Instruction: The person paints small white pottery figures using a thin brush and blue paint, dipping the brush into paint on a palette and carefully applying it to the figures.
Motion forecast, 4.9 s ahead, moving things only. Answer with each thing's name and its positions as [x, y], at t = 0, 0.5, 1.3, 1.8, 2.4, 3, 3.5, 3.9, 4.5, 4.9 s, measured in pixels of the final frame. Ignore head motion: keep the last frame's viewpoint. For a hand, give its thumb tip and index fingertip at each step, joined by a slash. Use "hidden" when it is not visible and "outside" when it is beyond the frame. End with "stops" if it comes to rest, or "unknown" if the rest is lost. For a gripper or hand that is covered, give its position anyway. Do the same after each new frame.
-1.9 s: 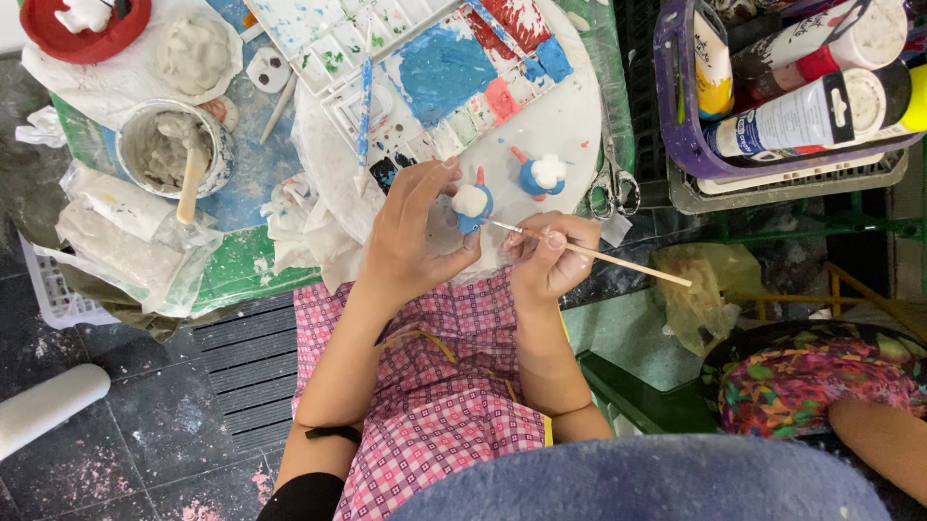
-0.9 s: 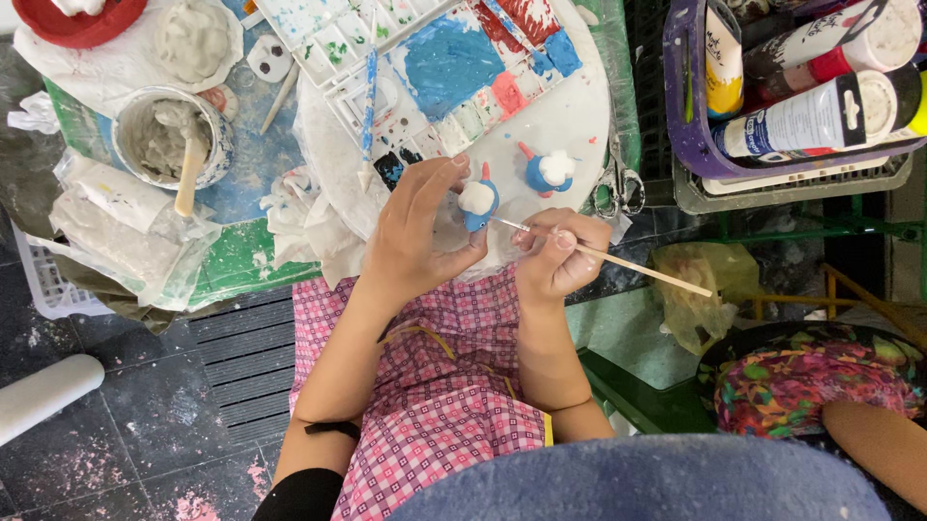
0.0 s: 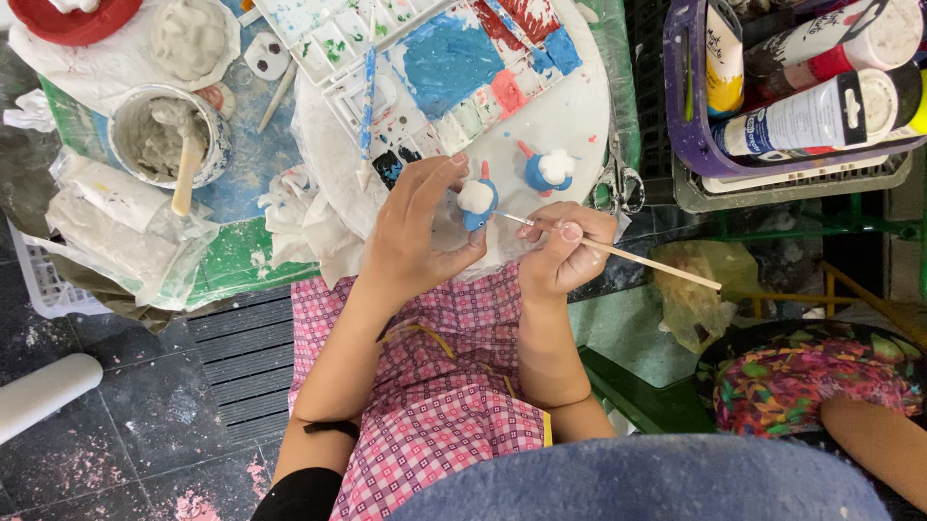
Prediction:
thin wooden paintbrush: [608, 249] [611, 250] [605, 255] [594, 262] [605, 264] [584, 237] [589, 233] [590, 229] [609, 245] [610, 248]
left hand: [479, 226]/[457, 159] [479, 225]/[454, 157] [478, 226]/[452, 157] [481, 225]/[453, 156] [464, 225]/[430, 151] [465, 225]/[425, 151] [467, 225]/[428, 149] [468, 225]/[428, 147] [468, 227]/[427, 148] [465, 233]/[424, 138]
right hand: [569, 224]/[567, 215] [570, 226]/[565, 217] [559, 230]/[557, 219] [545, 238]/[550, 223] [570, 247]/[567, 229] [542, 219]/[537, 211] [550, 215]/[544, 208] [553, 212]/[546, 206] [575, 226]/[567, 219] [588, 233]/[577, 225]

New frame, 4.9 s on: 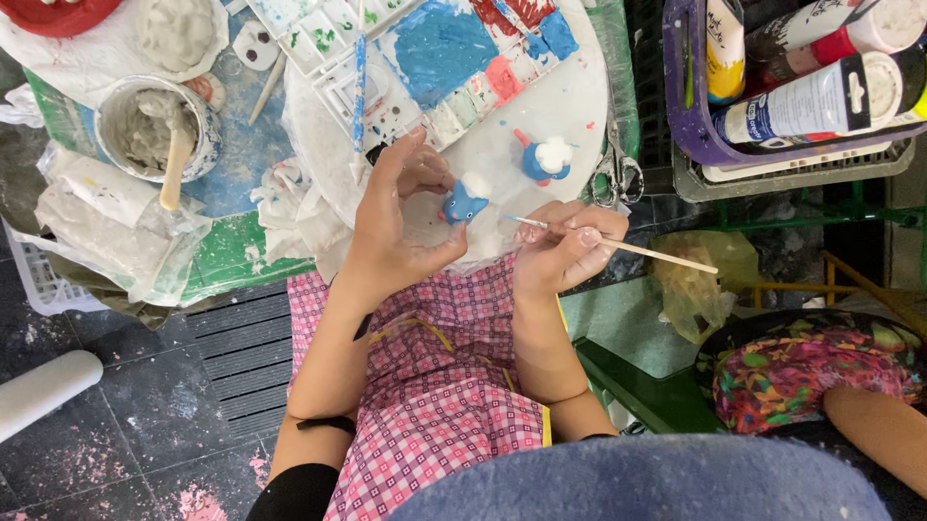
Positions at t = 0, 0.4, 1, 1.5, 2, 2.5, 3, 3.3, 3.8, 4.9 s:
thin wooden paintbrush: [613, 243] [617, 259] [565, 252] [599, 254] [614, 248] [615, 247] [613, 248] [640, 264] [587, 197] [649, 191]
blue and white pottery figure: [465, 198] [452, 195] [434, 196] [412, 180] [409, 192] stops
blue and white pottery figure: [547, 159] [547, 159] [547, 159] [547, 159] [547, 159] [547, 159] [547, 159] [547, 159] [511, 207] [513, 259]
left hand: [464, 228]/[422, 132] [436, 220]/[412, 141] [406, 205]/[389, 133] [373, 197]/[360, 133] [471, 263]/[481, 249] [475, 262]/[483, 243] [474, 259]/[483, 240] [471, 251]/[480, 232] [470, 251]/[478, 228] [515, 266]/[503, 210]
right hand: [590, 228]/[579, 220] [602, 246]/[589, 237] [541, 238]/[531, 233] [576, 239]/[564, 232] [580, 226]/[582, 216] [582, 226]/[582, 215] [585, 231]/[586, 218] [633, 245]/[620, 218] [518, 198]/[545, 165] [602, 171]/[624, 177]

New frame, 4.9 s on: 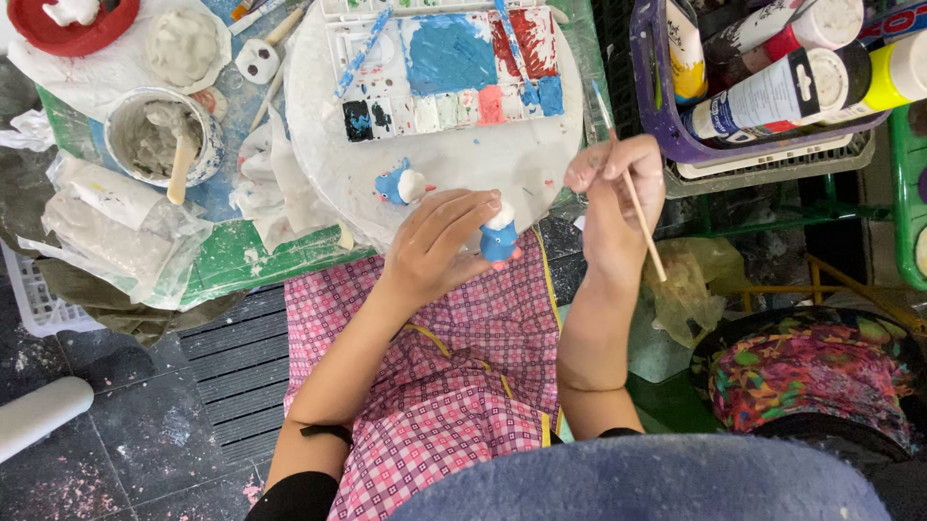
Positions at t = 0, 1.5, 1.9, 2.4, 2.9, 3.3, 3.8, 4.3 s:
thin wooden paintbrush: [629, 181] [576, 224] [596, 249] [637, 258] [614, 291] [608, 288] stops
left hand: [507, 259]/[491, 203] [504, 263]/[467, 213] [507, 266]/[472, 217] [507, 268]/[474, 219] [503, 262]/[478, 219] [504, 264]/[481, 219] stops
right hand: [584, 164]/[604, 169] [530, 227]/[565, 215] [572, 213]/[582, 207] [619, 249]/[611, 242] [560, 275]/[567, 261] [549, 269]/[556, 256] stops

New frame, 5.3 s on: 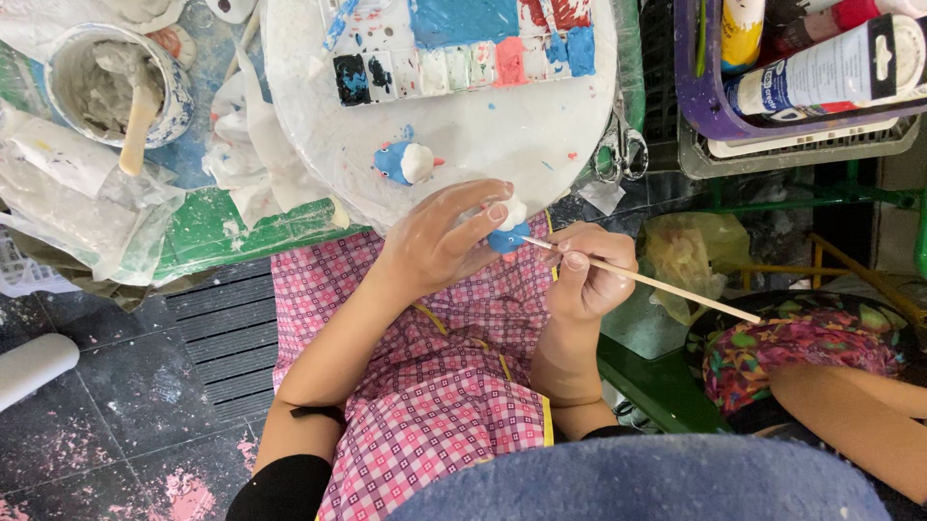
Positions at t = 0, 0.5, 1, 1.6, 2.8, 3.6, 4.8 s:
thin wooden paintbrush: [637, 278] [626, 279] [630, 278] [652, 257] [648, 231] [646, 211] [656, 207]
right hand: [571, 254]/[575, 242] [559, 254]/[564, 243] [565, 254]/[570, 241] [587, 241]/[589, 232] [590, 224]/[586, 219] [590, 211]/[580, 211] [601, 202]/[588, 205]

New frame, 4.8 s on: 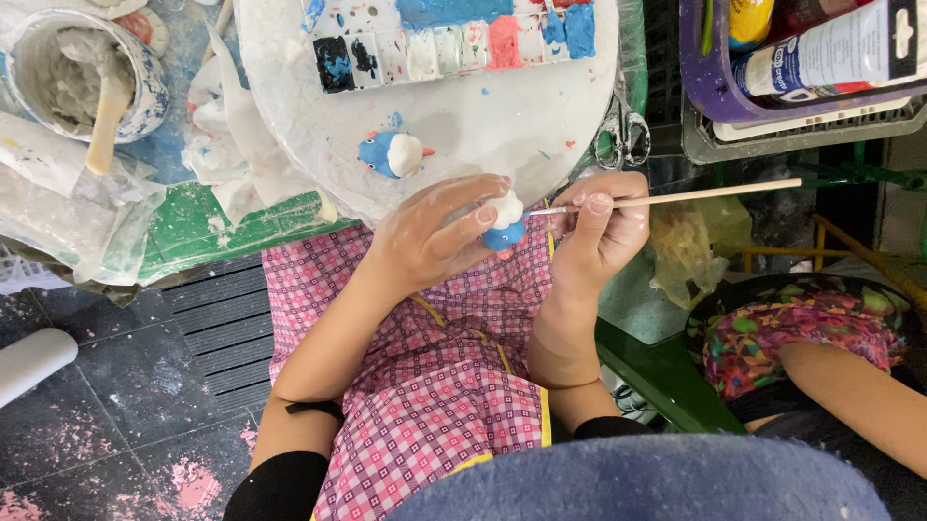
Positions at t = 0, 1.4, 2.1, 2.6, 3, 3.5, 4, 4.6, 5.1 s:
thin wooden paintbrush: [660, 198] [669, 191] [665, 184] [670, 187] [668, 186] [674, 196] [671, 192] [659, 215] [635, 210]
blue and white pottery figure: [503, 221] [504, 222] [503, 223] [503, 223] [504, 221] [503, 220] [503, 219] [493, 229] [484, 231]
left hand: [509, 242]/[492, 206] [510, 244]/[494, 206] [508, 242]/[494, 205] [508, 242]/[493, 205] [510, 243]/[493, 204] [510, 242]/[495, 204] [508, 242]/[494, 204] [509, 264]/[449, 194] [497, 274]/[429, 181]
right hand: [602, 194]/[589, 196] [601, 194]/[595, 195] [592, 179]/[588, 190] [594, 180]/[589, 189] [589, 179]/[588, 187] [592, 184]/[593, 190] [595, 190]/[590, 194] [612, 218]/[599, 209] [588, 213]/[580, 206]

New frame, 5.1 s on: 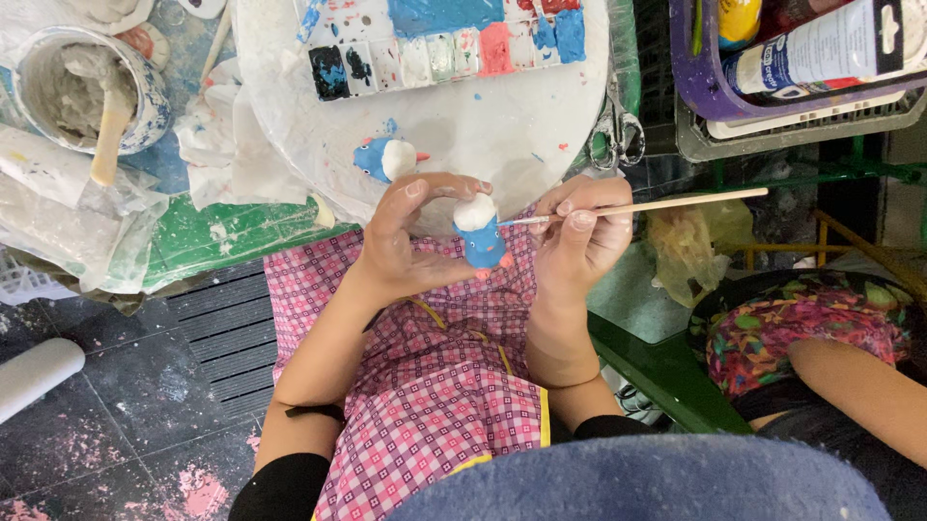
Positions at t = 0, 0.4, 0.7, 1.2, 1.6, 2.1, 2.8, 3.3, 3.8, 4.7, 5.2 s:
thin wooden paintbrush: [630, 208] [622, 204] [623, 202] [626, 197] [626, 189] [697, 24] [685, 35] [689, 18] [637, 184] [603, 202] [602, 202]
blue and white pottery figure: [479, 232] [478, 232] [478, 231] [477, 233] [479, 232] [475, 228] [459, 215] stops
left hand: [495, 274]/[422, 184] [494, 276]/[422, 183] [494, 274]/[422, 189] [492, 275]/[419, 187] [492, 283]/[427, 188] [488, 272]/[423, 180] [475, 254]/[402, 163] [475, 256]/[401, 163] [474, 257]/[402, 168] [474, 265]/[403, 179] [475, 265]/[403, 182]
right hand: [582, 212]/[576, 204] [574, 206]/[568, 199] [574, 204]/[568, 197] [581, 196]/[573, 194] [580, 196]/[571, 192] [612, 14]/[620, 32] [610, 26]/[622, 47] [606, 24]/[616, 44] [604, 174]/[588, 178] [555, 208]/[541, 194] [555, 204]/[541, 192]

